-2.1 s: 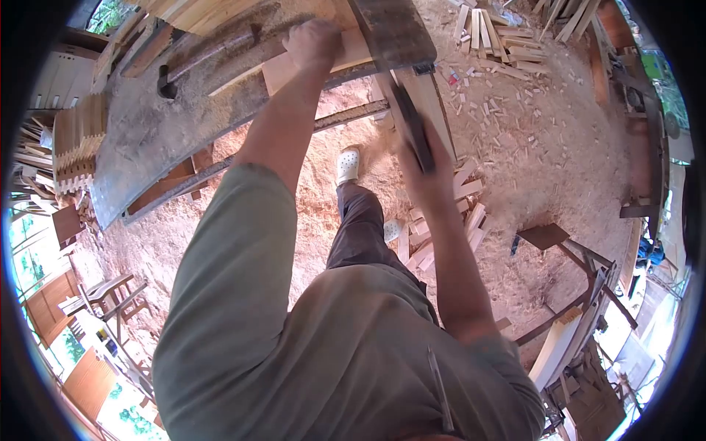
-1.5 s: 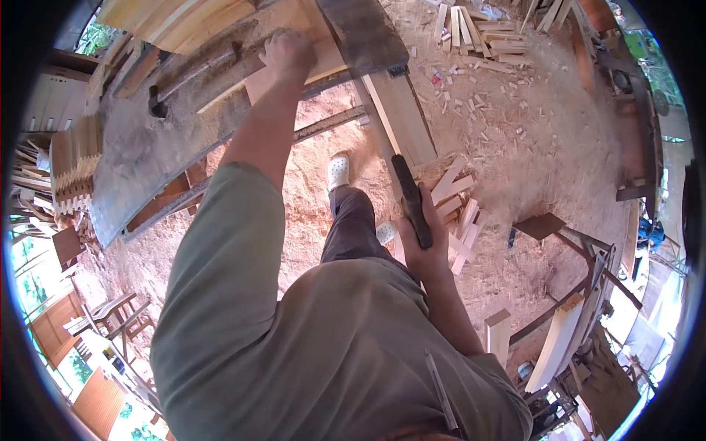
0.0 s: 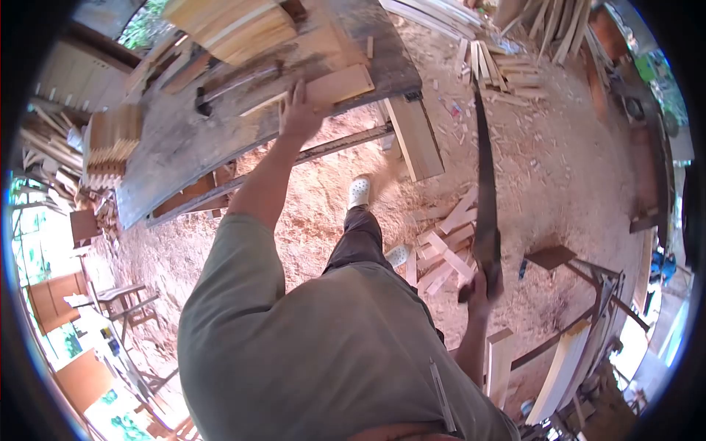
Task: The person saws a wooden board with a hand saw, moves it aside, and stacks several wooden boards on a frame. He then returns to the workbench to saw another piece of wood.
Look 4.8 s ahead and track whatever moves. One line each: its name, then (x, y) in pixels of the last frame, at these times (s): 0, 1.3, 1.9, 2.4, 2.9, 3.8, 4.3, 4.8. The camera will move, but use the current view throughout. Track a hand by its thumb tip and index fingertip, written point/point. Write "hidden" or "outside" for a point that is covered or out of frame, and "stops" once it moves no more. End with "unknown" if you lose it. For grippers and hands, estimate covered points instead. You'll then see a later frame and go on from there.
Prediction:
hand saw: (485, 193) (398, 145) (448, 164) (429, 199) (452, 246) (423, 167) (386, 135) (393, 160)
short wooden board: (329, 90) (161, 161) (171, 151) hidden hidden (176, 155) stops
short wooden board: hidden hidden hidden outside (243, 15) (327, 94) (324, 96) (321, 92)
left hand: (315, 94)/(299, 80) (171, 166)/(165, 179) (187, 162)/(182, 171) outside (248, 27)/(243, 15) (331, 72)/(328, 74) (353, 66)/(335, 78) (353, 60)/(329, 72)
right hand: (479, 272)/(484, 265) (410, 237)/(419, 222) (422, 256)/(428, 250) (395, 275)/(419, 265) (409, 306)/(433, 301) (434, 246)/(451, 221) (397, 207)/(417, 178) (406, 232)/(423, 203)

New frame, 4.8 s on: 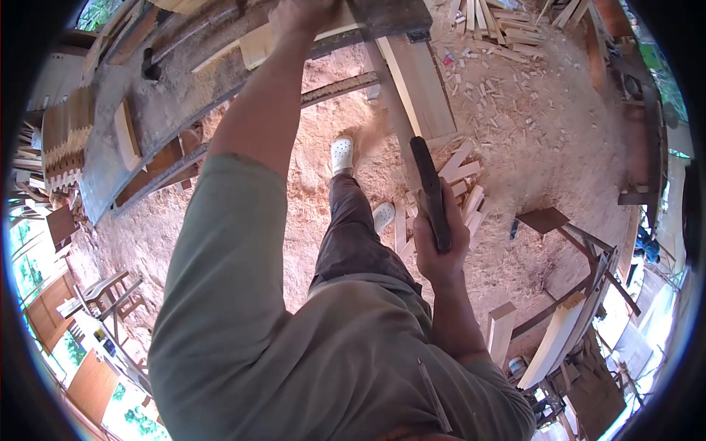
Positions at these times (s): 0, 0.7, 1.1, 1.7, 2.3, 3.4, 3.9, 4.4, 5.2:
hand saw: (399, 116) (381, 53) (384, 54) (375, 21) (369, 18) (369, 21) (399, 89) (387, 74) (412, 154)
left hand: outside/(308, 7) outside/(310, 8) outside/(312, 8) outside/(312, 5) outside stops
right hand: (418, 213)/(440, 175) (401, 141)/(419, 108) (404, 133)/(420, 104) (393, 98)/(405, 71) (382, 84)/(395, 58) (385, 92)/(395, 68) (416, 172)/(431, 142) (404, 162)/(428, 127) (427, 262)/(450, 229)

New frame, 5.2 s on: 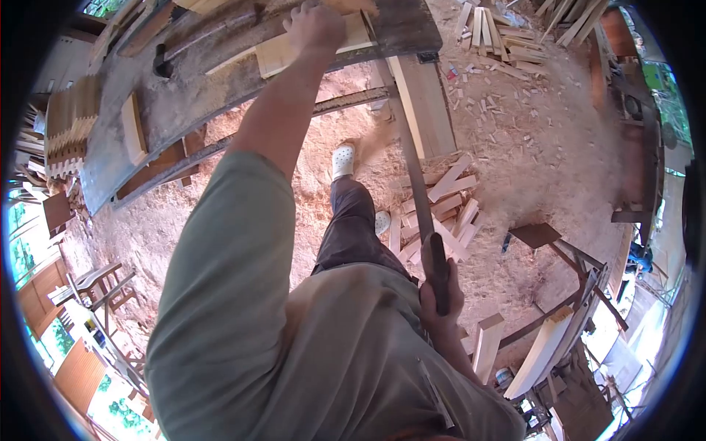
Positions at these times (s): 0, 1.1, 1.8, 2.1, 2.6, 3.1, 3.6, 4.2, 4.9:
hand saw: (414, 171) (411, 117) (510, 142) (517, 138) (475, 115) (408, 117) (397, 112) (405, 136) (402, 111)
short wooden board: (312, 45) (310, 45) (274, 93) (283, 70) (316, 49) (314, 47) stops
left hand: (328, 12)/(321, 14) (324, 14)/(318, 16) (297, 106)/(261, 108) (295, 56)/(301, 83) (328, 39)/(342, 55) (331, 34)/(339, 53) (352, 14)/(333, 27) (352, 7)/(324, 17) (351, 3)/(327, 14)
right hand: (422, 272)/(444, 243) (421, 198)/(443, 172) (484, 246)/(505, 226) (487, 241)/(506, 223) (459, 236)/(483, 212) (422, 222)/(448, 188) (409, 219)/(434, 184) (410, 222)/(432, 188) (409, 192)/(430, 159)

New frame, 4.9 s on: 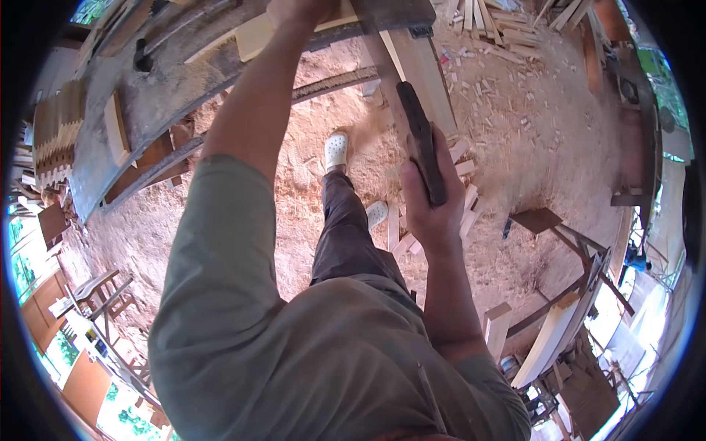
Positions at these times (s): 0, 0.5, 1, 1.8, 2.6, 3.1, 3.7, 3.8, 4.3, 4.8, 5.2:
hand saw: (397, 83) (393, 81) (394, 89) (383, 45) (393, 85) (387, 43) (384, 54) (398, 104) (383, 46) (374, 20) (389, 62)
right hand: (410, 173)/(432, 136) (409, 169)/(430, 131) (413, 182)/(436, 145) (399, 117)/(417, 86) (411, 173)/(433, 136) (400, 121)/(418, 89) (397, 132)/(415, 101) (415, 207)/(437, 171) (403, 135)/(422, 104) (389, 97)/(406, 68) (408, 143)/(425, 111)

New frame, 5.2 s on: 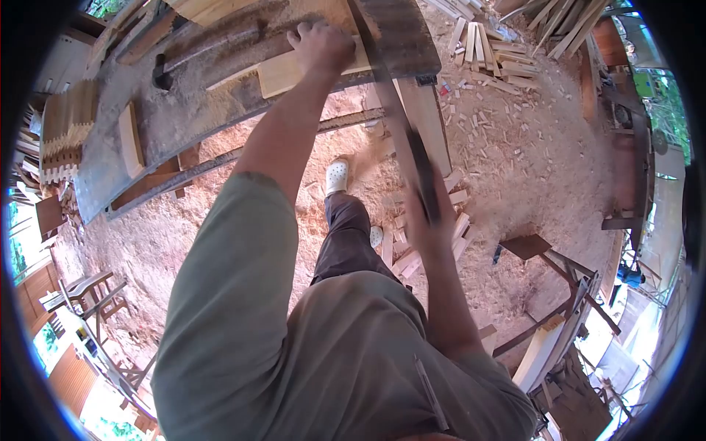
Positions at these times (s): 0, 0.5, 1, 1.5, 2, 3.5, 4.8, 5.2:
hand saw: (397, 116) (407, 178) (407, 186) (406, 98) (507, 264) (493, 218) (493, 260) (473, 179)
short wooden board: (312, 66) (313, 67) (313, 66) (315, 67) (245, 96) (125, 135) (126, 140) (126, 140)
left hand: (339, 34)/(330, 34) (337, 31)/(326, 34) (339, 31)/(326, 33) (335, 32)/(329, 33) (253, 129)/(243, 121) (142, 141)/(127, 145) (325, 64)/(313, 73) (336, 66)/(328, 72)
right hand: (408, 190)/(424, 161) (417, 263)/(437, 234) (416, 272)/(436, 243) (420, 178)/(430, 154) (477, 318)/(489, 307) (472, 288)/(471, 285) (452, 319)/(456, 316) (446, 276)/(454, 265)

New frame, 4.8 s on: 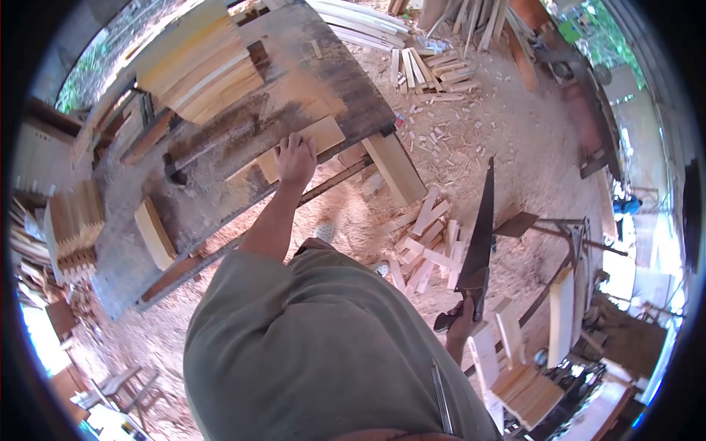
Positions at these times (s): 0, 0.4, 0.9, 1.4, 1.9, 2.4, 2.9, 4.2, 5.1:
hand saw: (480, 243) (441, 192) (399, 184) (397, 192) (385, 182) (392, 196) (392, 188) (371, 153) (399, 211)
left hand: (312, 142)/(304, 150) (320, 141)/(315, 146) (258, 173)/(257, 176) (273, 157)/(270, 170) (327, 110)/(317, 127) (329, 109)/(305, 118) (328, 105)/(306, 113) (321, 108)/(306, 119) (315, 113)/(308, 119)
right hand: (467, 297)/(468, 295) (447, 264)/(450, 255) (424, 268)/(433, 244) (424, 278)/(434, 253) (414, 253)/(423, 227) (417, 250)/(426, 222) (415, 241)/(419, 216) (394, 205)/(398, 179) (428, 269)/(434, 242)

